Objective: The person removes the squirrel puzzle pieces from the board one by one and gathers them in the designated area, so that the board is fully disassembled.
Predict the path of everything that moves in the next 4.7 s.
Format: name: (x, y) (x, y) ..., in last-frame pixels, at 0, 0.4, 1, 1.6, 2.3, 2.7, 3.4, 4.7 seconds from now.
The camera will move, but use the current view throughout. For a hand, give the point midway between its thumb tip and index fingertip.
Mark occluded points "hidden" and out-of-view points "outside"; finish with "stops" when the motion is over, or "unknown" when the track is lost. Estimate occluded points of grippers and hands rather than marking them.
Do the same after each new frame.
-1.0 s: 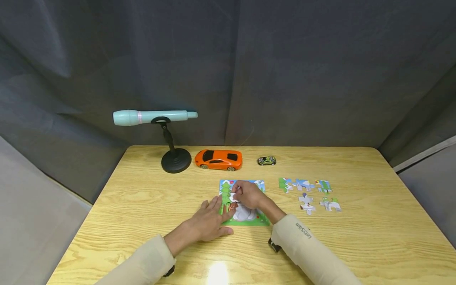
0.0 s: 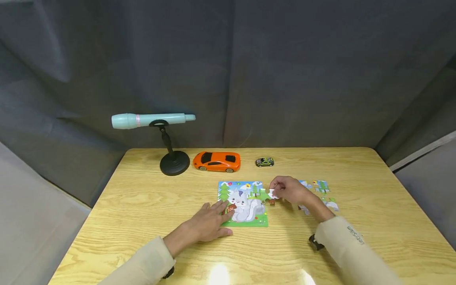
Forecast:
puzzle piece with green tree and white cheek: (268, 196) (279, 199) (286, 202) (286, 203) hidden hidden (287, 202) (287, 202)
corner puzzle piece with grass and white tail base: (259, 219) (259, 219) (259, 219) (259, 219) (259, 219) (259, 219) (259, 220) (290, 211)
right hand: (277, 189) (287, 193) (294, 197) (290, 195) (266, 199) (261, 204) (261, 207) (294, 198)

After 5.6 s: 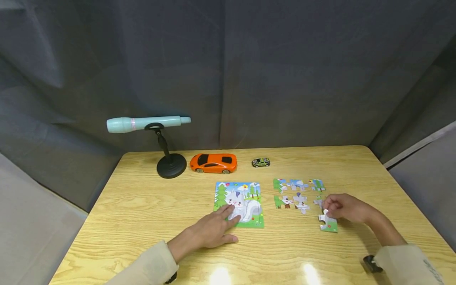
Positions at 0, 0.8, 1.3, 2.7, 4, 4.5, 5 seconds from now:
puzzle piece with white squirrel body: (242, 220) (242, 220) (242, 220) (239, 218) (261, 210) (287, 215) (305, 223)
right hand: (329, 210) (335, 209) (305, 202) (246, 209) (269, 202) (294, 206) (309, 214)

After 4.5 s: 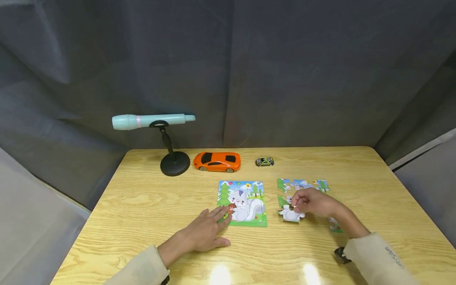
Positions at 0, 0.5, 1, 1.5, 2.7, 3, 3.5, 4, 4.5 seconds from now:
puzzle piece with white squirrel body: (291, 215) (309, 224) (312, 226) stops
corner puzzle piece with grass and brown acorn: (227, 217) (227, 217) (227, 217) (227, 217) (227, 217) (227, 217) (226, 215) (227, 213) (241, 204)
right hand: (298, 206) (313, 215) (317, 217) (307, 210) (240, 207) (239, 208) (238, 207) (238, 204) (250, 193)

